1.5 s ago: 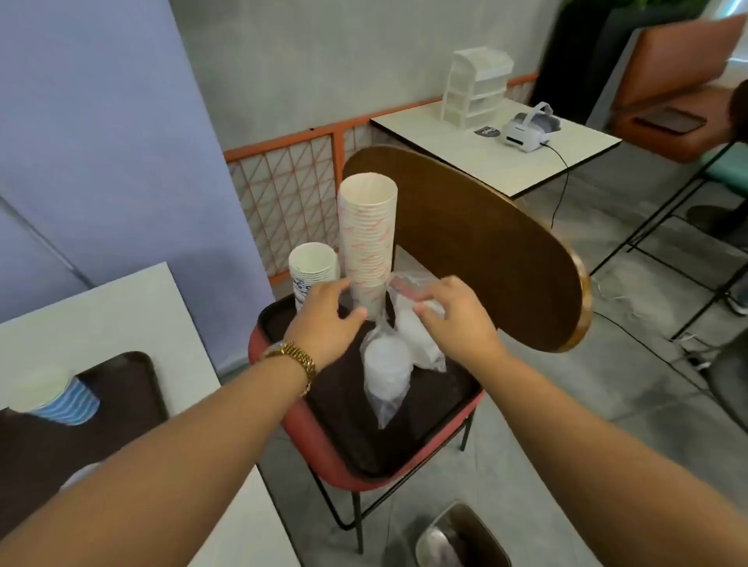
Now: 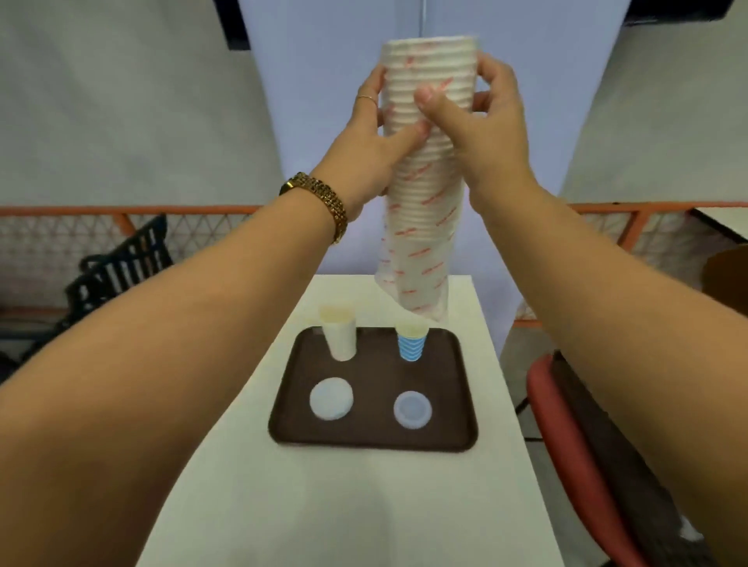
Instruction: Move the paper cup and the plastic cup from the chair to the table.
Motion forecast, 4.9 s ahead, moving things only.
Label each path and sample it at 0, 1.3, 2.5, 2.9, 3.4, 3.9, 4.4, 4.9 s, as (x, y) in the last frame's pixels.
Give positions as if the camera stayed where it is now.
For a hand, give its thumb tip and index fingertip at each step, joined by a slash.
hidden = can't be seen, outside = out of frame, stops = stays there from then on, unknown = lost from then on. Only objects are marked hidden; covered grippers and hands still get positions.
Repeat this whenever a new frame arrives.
tall wrapped stack of white paper cups: (422, 181) (228, 319) hidden hidden hidden (243, 319) stops
clear bag of large white lids: outside outside outside outside outside (628, 375) (256, 398) (188, 384)
left hand: (429, 119)/(378, 66) (211, 308)/(178, 277) outside/(728, 386) outside/(727, 428) outside (623, 377)/(582, 361) (257, 408)/(251, 405) (193, 387)/(193, 383)
right hand: (418, 91)/(461, 63) (214, 300)/(240, 274) outside outside outside (624, 385)/(621, 384) (270, 414)/(276, 416) (199, 395)/(205, 391)

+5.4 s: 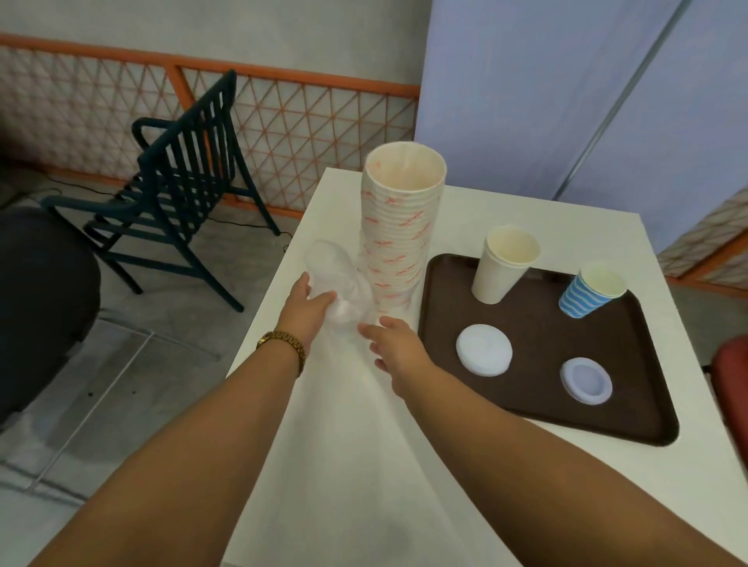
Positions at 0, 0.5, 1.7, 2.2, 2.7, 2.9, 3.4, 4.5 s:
stack of blue striped cups: hidden hidden outside outside (663, 365) (482, 377) (391, 371) hidden
clear printed plastic cup sleeve: hidden hidden outside outside (644, 372) (470, 383) (383, 383) hidden
left hand: (332, 289)/(306, 272) (315, 305)/(301, 298) outside outside (686, 395)/(654, 296) (501, 403)/(476, 332) (404, 393)/(373, 335) outside
right hand: (358, 324)/(379, 319) (379, 342)/(388, 336) outside outside (673, 368)/(703, 315) (481, 378)/(503, 315) (382, 388)/(410, 330) outside

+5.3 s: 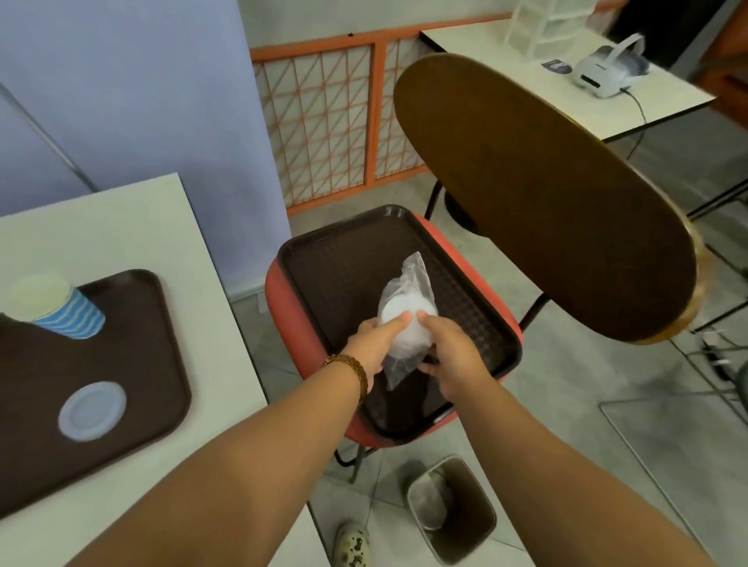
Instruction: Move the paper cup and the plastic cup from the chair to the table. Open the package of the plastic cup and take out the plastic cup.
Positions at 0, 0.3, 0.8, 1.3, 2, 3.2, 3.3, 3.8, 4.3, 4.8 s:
clear bag of small lids: (407, 320) (313, 322) outside outside outside stops
left hand: (412, 312)/(392, 321) (324, 306)/(314, 317) outside outside outside outside outside outside outside unknown
right hand: (418, 313)/(422, 318) (334, 314)/(340, 316) outside outside outside outside outside outside unknown

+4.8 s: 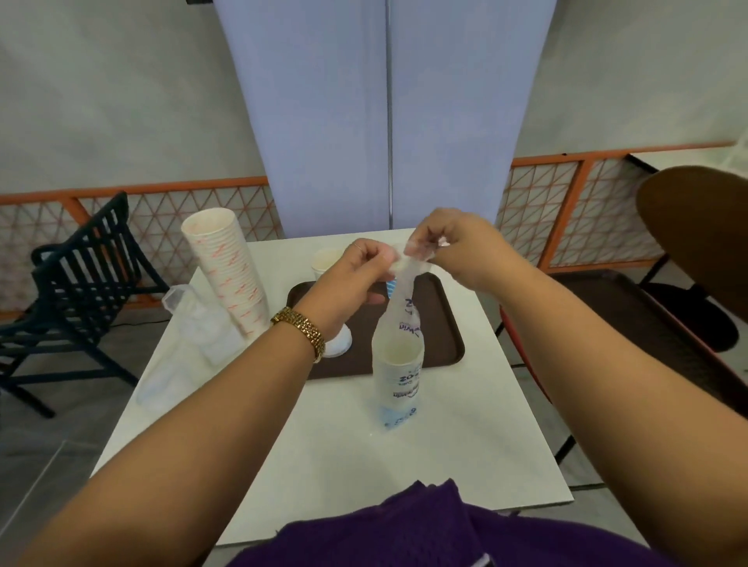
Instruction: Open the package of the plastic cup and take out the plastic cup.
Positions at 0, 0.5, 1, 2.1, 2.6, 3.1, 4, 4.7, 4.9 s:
stack of blue striped cups: (397, 376) (397, 376) (397, 376) (400, 367) (398, 368) (413, 361) (387, 303) (371, 355) (370, 384)
clear printed plastic cup sleeve: (400, 337) (397, 319) (402, 309) (402, 322) (400, 340) (418, 349) (378, 284) (378, 345) (371, 378)
left hand: (393, 252)/(395, 256) (398, 248)/(389, 248) (372, 239)/(368, 242) (416, 412)/(391, 378) (413, 409)/(389, 354) (433, 395)/(400, 351) (409, 362)/(441, 320) (396, 399)/(366, 365) (399, 414)/(369, 375)
right hand: (427, 256)/(407, 252) (427, 208)/(432, 238) (431, 233)/(442, 242) (392, 406)/(394, 357) (386, 417)/(391, 374) (395, 426)/(411, 399) (431, 334)/(407, 335) (348, 310)/(370, 297) (341, 369)/(339, 319)

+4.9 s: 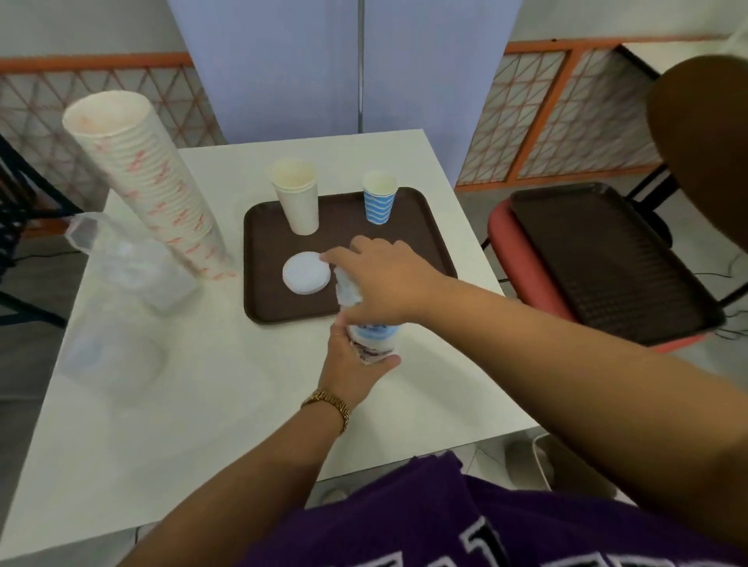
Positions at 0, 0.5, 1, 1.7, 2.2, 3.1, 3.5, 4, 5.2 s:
stack of blue striped cups: (372, 333) (384, 322) (389, 326) (412, 329) (412, 335) (415, 357) stops
clear printed plastic cup sleeve: (366, 321) (388, 294) (402, 281) (434, 263) (428, 215) (463, 182) (394, 15) (369, 168) (353, 341)
left hand: (400, 358)/(361, 316) (408, 315)/(372, 262) (395, 227)/(391, 235) (425, 286)/(413, 254) (429, 294)/(417, 272) (307, 197)/(310, 211) (270, 229)/(348, 251) (172, 176)/(192, 186) (259, 366)/(233, 363)
right hand: (335, 320)/(325, 255) (382, 259)/(397, 246) (386, 239)/(388, 205) (401, 155)/(438, 137) (408, 16)/outside outside outside (536, 129)/(517, 141) (451, 319)/(467, 315)

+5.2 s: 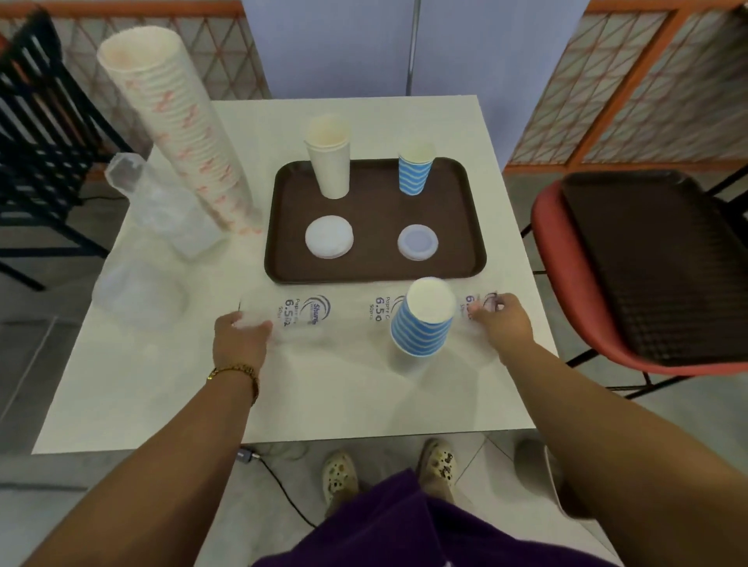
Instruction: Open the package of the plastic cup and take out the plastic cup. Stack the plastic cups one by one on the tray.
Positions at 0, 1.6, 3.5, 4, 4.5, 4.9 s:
stack of blue striped cups: (418, 327) (418, 327) (408, 347) (418, 332) (425, 325) (431, 320)
blue striped cup: (428, 307) (428, 307) (405, 336) (469, 196) (445, 128) (421, 137)
left hand: (270, 322)/(247, 316) (320, 335)/(306, 304) (419, 388)/(384, 302) (447, 369)/(424, 297) (451, 362)/(431, 302) (454, 359)/(429, 288)
right hand: (471, 304)/(490, 302) (446, 335)/(454, 291) (427, 316)/(429, 307) (483, 251)/(466, 202) (419, 159)/(450, 127) (407, 154)/(438, 127)

